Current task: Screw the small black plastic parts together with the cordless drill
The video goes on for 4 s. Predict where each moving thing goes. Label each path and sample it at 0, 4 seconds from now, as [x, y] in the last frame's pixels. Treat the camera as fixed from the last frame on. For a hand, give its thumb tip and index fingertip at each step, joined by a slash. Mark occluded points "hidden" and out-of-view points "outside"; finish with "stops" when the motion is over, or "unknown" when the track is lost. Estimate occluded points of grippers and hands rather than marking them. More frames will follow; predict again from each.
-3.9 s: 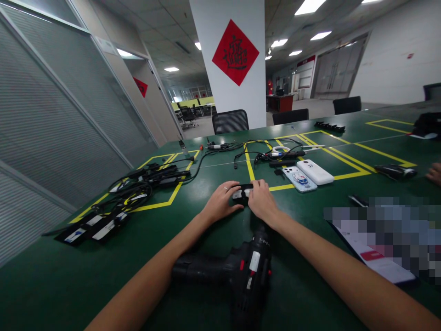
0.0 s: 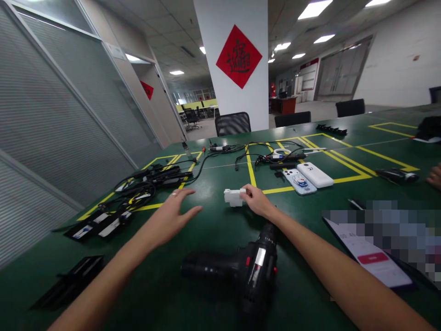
white plastic part: [235, 197] [85, 263]
left hand: [199, 208]/[195, 193] [172, 218]/[163, 203]

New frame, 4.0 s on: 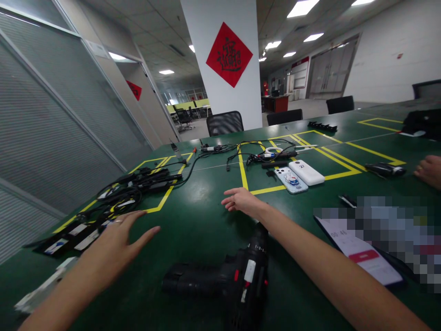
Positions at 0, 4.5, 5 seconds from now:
right hand: [231, 202]/[224, 193] [223, 206]/[217, 206] [223, 207]/[217, 206]

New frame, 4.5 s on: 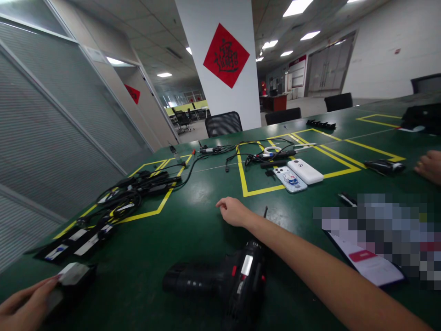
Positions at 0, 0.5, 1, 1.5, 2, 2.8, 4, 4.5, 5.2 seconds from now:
black cordless drill: [233, 276] [233, 276] [233, 276] [233, 276] [233, 276] [233, 276] [87, 284] [117, 281] [144, 253]
black plastic bracket: hidden hidden [129, 250] [210, 203] [227, 197] [231, 198] [230, 199] [229, 199] [233, 194]
white plastic part: hidden hidden [130, 245] [214, 205] [228, 200] [230, 200] [230, 202] [231, 201] [234, 196]
right hand: [222, 207]/[216, 207] [222, 208]/[215, 207] [222, 207]/[216, 207] [222, 201]/[222, 192] [228, 203]/[228, 193] [233, 205]/[235, 187] [241, 189]/[239, 183] [230, 203]/[230, 189] [232, 199]/[235, 184]

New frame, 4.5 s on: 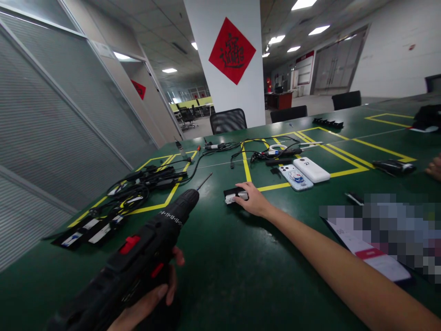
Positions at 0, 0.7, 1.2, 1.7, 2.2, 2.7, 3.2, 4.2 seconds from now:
black cordless drill: [134, 265] [157, 241] [169, 238] [178, 235] [182, 232] [181, 232] [163, 232] [173, 231]
left hand: [169, 276]/[173, 250] [177, 254]/[189, 238] [183, 252]/[194, 237] [189, 250]/[200, 236] [190, 248]/[197, 230] [191, 249]/[198, 231] [183, 251]/[195, 230] [187, 252]/[198, 237]

